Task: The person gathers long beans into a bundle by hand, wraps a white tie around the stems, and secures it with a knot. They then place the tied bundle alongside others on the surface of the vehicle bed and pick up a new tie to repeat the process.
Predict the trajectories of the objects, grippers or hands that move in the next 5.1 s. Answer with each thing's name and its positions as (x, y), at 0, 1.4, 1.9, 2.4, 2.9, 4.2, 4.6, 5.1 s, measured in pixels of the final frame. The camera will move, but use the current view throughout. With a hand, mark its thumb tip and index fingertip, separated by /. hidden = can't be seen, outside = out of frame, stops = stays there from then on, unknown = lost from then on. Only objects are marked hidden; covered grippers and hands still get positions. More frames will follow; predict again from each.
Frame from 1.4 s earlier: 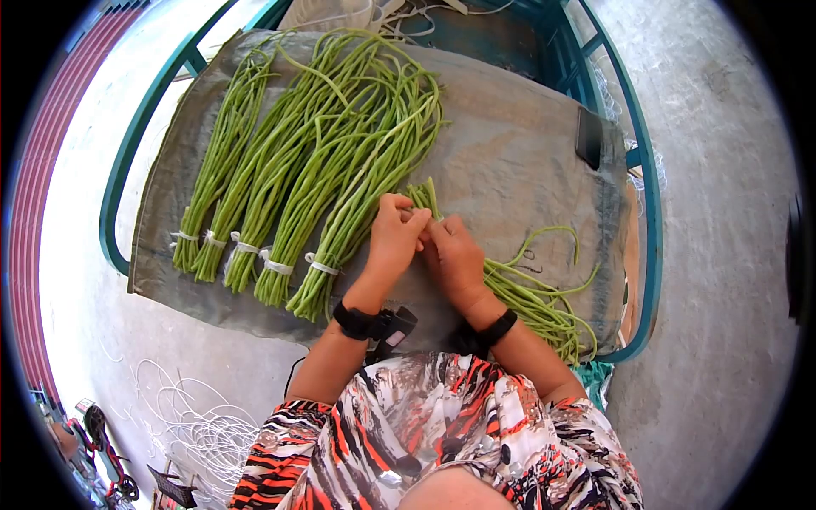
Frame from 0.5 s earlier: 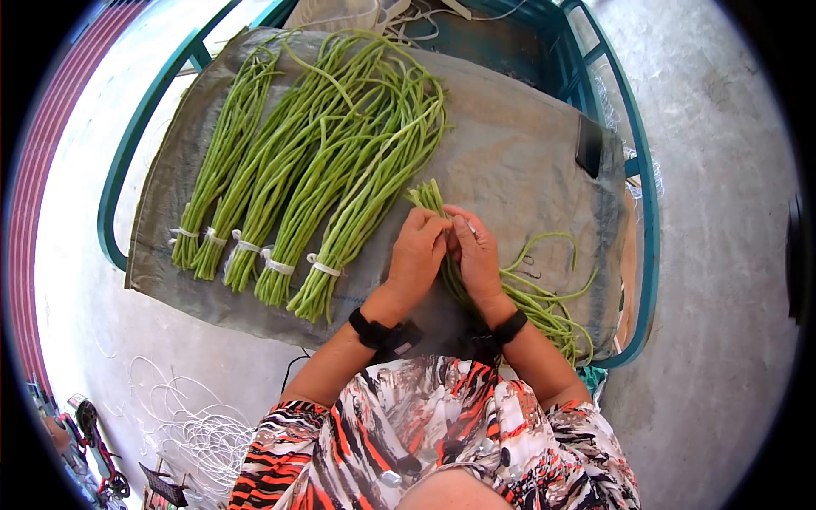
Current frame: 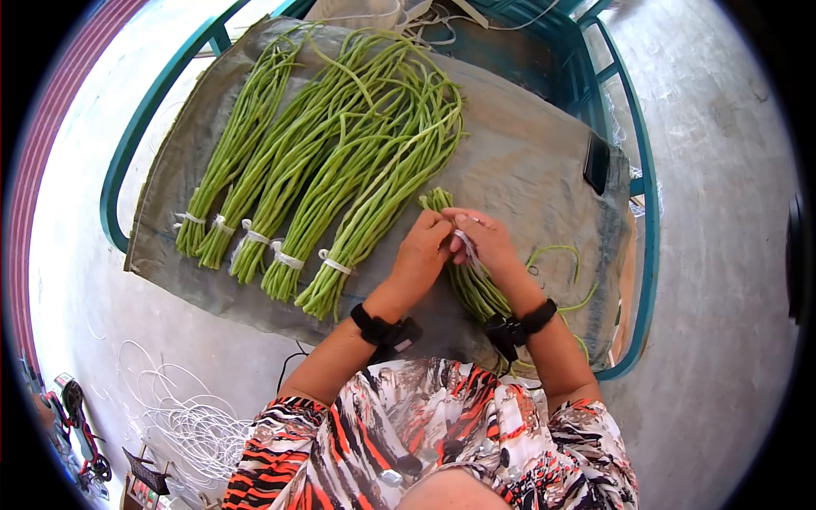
white tie strip: (464, 242) (433, 214) (432, 205) (433, 205) (430, 210) (444, 233) stops
left hand: (450, 243)/(455, 231) (448, 236)/(448, 229) (446, 236)/(438, 231) (448, 233)/(445, 225) (446, 236)/(442, 224) (430, 247)/(430, 234) (437, 246)/(428, 240) (441, 250)/(431, 240)
right hand: (459, 216)/(444, 214) (459, 231)/(463, 228) (455, 232)/(461, 229) (456, 231)/(460, 229) (457, 232)/(458, 229) (466, 225)/(467, 221) (457, 228)/(461, 214) (459, 227)/(459, 215)

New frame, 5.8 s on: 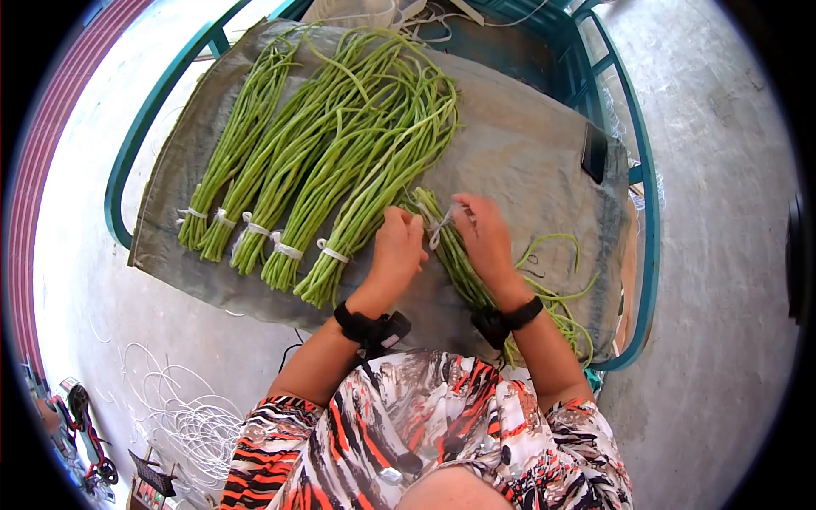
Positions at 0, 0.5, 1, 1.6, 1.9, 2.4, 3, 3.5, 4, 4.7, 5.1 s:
bundle of long green beans: (474, 288) (473, 280) (472, 278) (478, 287) (491, 285) (498, 285) (500, 289) (508, 292) (523, 184) (462, 201) (449, 187)
white tie strip: (440, 227) (432, 228) (431, 230) (440, 227) (441, 227) (443, 227) hidden hidden hidden (415, 274) (410, 263)
left hand: (422, 224)/(411, 223) (415, 220)/(402, 210) (414, 219)/(402, 206) (416, 221)/(399, 195) (414, 208)/(410, 188) (414, 220)/(411, 194) (436, 249)/(462, 235) (438, 271)/(454, 255) (411, 252)/(425, 189) (418, 278)/(412, 226) (390, 255)/(401, 212)
right hand: (454, 216)/(459, 203) (426, 193)/(430, 188) (429, 201)/(437, 198) (455, 222)/(466, 199) (446, 261)/(465, 222) (449, 268)/(460, 225) (479, 308)/(500, 252) (536, 330)/(537, 300) (598, 124)/(600, 100) (500, 231)/(501, 213) (472, 210)/(465, 206)

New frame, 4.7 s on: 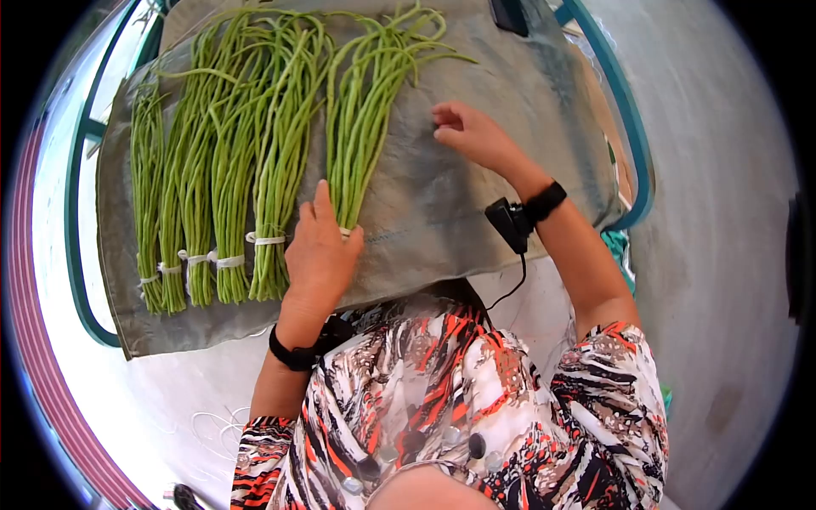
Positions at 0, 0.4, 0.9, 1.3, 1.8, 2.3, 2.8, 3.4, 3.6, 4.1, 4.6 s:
bundle of long green beans: (360, 125) (345, 115) (344, 107) (345, 110) (347, 105) (345, 132) (355, 117) (339, 101) (341, 115) (339, 129) (339, 129)
white tie strip: (345, 232) (340, 219) (334, 206) (351, 209) (371, 214) (346, 226) (351, 226) (335, 213) (344, 222) (352, 221) (352, 221)
left hand: (356, 232)/(319, 182) (321, 218)/(307, 170) (338, 220)/(314, 182) (347, 225)/(339, 193) (376, 247)/(331, 197) (329, 289)/(317, 270) (302, 255)/(264, 234) (275, 278)/(255, 245) (271, 288)/(266, 266) (173, 327)/(158, 314) (104, 242)/(113, 238)
right hand: (439, 132)/(435, 110) (394, 123)/(390, 120) (371, 76)/(369, 83) (373, 36)/(372, 53) (371, 32)/(373, 47) (401, 173)/(380, 161) (369, 193)/(326, 207) (349, 201)/(323, 198) (354, 210)/(325, 206) (389, 178)/(355, 161) (375, 134)/(371, 142)

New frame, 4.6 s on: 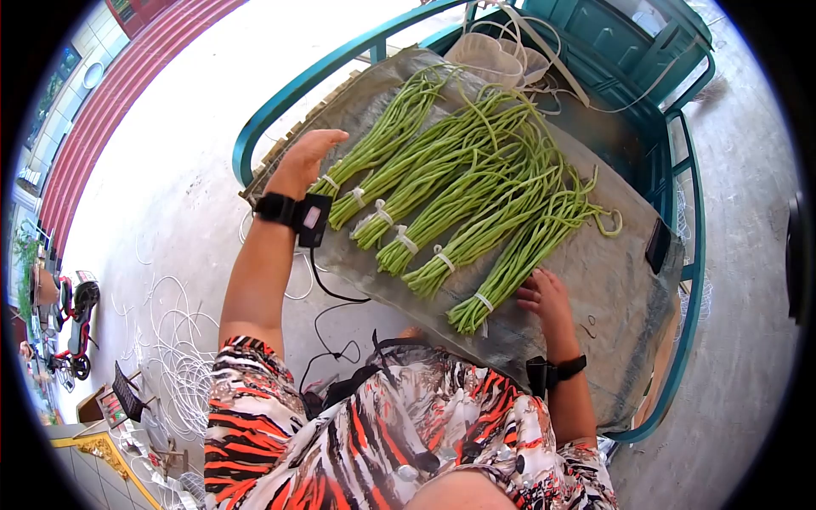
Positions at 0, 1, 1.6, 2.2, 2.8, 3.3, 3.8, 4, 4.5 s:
bundle of long green beans: (525, 250) (504, 239) (497, 238) (493, 216) (495, 218) (533, 224) (629, 273) (679, 319) (619, 350)
bundle of long green beans: (383, 135) (391, 146) (404, 158) (417, 163) (430, 165) (484, 161) (626, 191) (708, 257) (637, 302)
bundle of long green beans: (414, 154) (412, 161) (423, 168) (434, 169) (445, 175) (498, 174) (628, 208) (699, 266) (635, 318)
bundle of long green beans: (433, 173) (430, 176) (437, 184) (449, 178) (458, 188) (498, 184) (610, 208) (675, 249) (623, 315)
bundle of long green beans: (454, 201) (454, 201) (454, 203) (461, 194) (469, 201) (511, 199) (626, 240) (687, 291) (625, 335)
bundle of long green beans: (491, 223) (491, 223) (476, 221) (476, 207) (481, 214) (517, 210) (614, 245) (669, 284) (615, 330)
white tie strip: (483, 301) (463, 284) (455, 281) (455, 273) (465, 279) (476, 270) (558, 279) (615, 314) (548, 294)
white tie strip: (329, 181) hidden (366, 211) (377, 208) (388, 209) (411, 204) (550, 197) (653, 268) hidden
left hand: (346, 132)/(344, 136) (397, 162)/(387, 171) (413, 158)/(418, 179) (438, 159)/(446, 187) (448, 153)/(465, 182) (488, 156)/(500, 185) (619, 198)/(636, 169) (701, 210)/(695, 217) (621, 266)/(614, 270)
right hand: (539, 270)/(530, 271) (508, 240)/(500, 240) (498, 229)/(486, 232) (493, 216)/(477, 213) (508, 207)/(478, 202) (518, 200)/(490, 193) (643, 238)/(630, 209) (712, 306)/(716, 271) (626, 327)/(630, 306)

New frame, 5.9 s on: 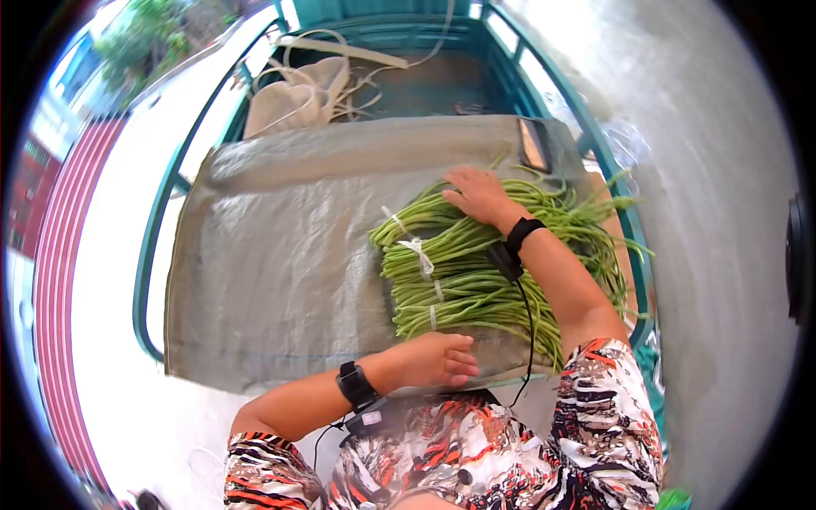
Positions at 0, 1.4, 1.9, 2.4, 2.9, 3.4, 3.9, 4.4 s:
bundle of long green beans: (478, 207) (485, 254) (497, 253) (644, 285) (728, 364) (594, 254) (605, 274) (605, 274)
bundle of long green beans: (497, 316) (489, 317) (492, 322) (567, 381) (635, 437) (554, 291) (545, 301) (545, 301)
bundle of long green beans: (497, 283) (492, 299) (497, 300) (586, 356) (660, 421) (565, 278) (562, 295) (562, 295)
bundle of long green beans: (487, 245) (492, 275) (500, 278) (618, 328) (687, 401) (577, 263) (579, 285) (579, 285)
bundle of long green beans: (495, 261) (492, 285) (499, 286) (610, 334) (683, 405) (577, 273) (582, 294) (582, 294)
bundle of long green beans: (485, 227) (489, 263) (499, 264) (633, 304) (709, 382) (587, 260) (595, 281) (595, 281)
white tie strip: (394, 219) (413, 235) (439, 211) (599, 182) (704, 224) (588, 180) (574, 183) hidden
white tie strip: (432, 316) (429, 311) (439, 298) (532, 317) (650, 330) (546, 220) (525, 221) (538, 222)
left hand: (470, 340)/(473, 354) (466, 316)/(476, 300) (478, 298)/(491, 280) (559, 350)/(607, 327) (689, 358)/(712, 373) (558, 223)/(569, 226) (353, 192)/(363, 195) (119, 168)/(131, 159)
right hand: (446, 191)/(450, 174) (464, 229)/(460, 253) (498, 227)/(477, 254) (672, 276)/(628, 274) (752, 304)/(702, 310) (593, 247)/(608, 254) (536, 249)/(550, 227) (535, 238)/(550, 227)

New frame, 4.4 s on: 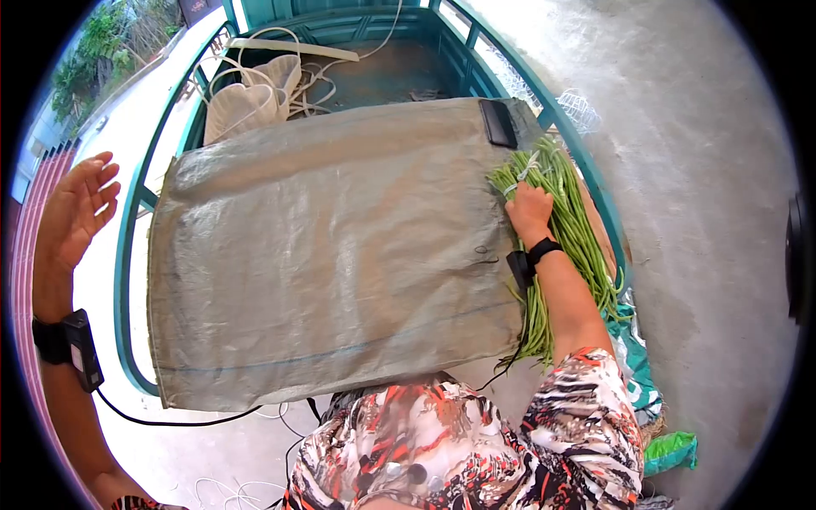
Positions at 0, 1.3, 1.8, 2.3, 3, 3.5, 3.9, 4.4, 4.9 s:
white tie strip: (510, 189) (506, 193) (487, 186) (501, 180) (501, 188) (506, 194) (502, 134) (447, 135) (447, 135)
left hand: (99, 161)/(109, 155) (286, 227)/(285, 222) stops
right hand: (509, 203)/(521, 193) (512, 178)/(510, 180) (486, 191)/(486, 181) (504, 184)/(506, 182) (502, 182)/(497, 180) (493, 157)/(496, 159) (492, 77)/(497, 78) (464, 178)/(462, 172) (545, 166)/(554, 177)

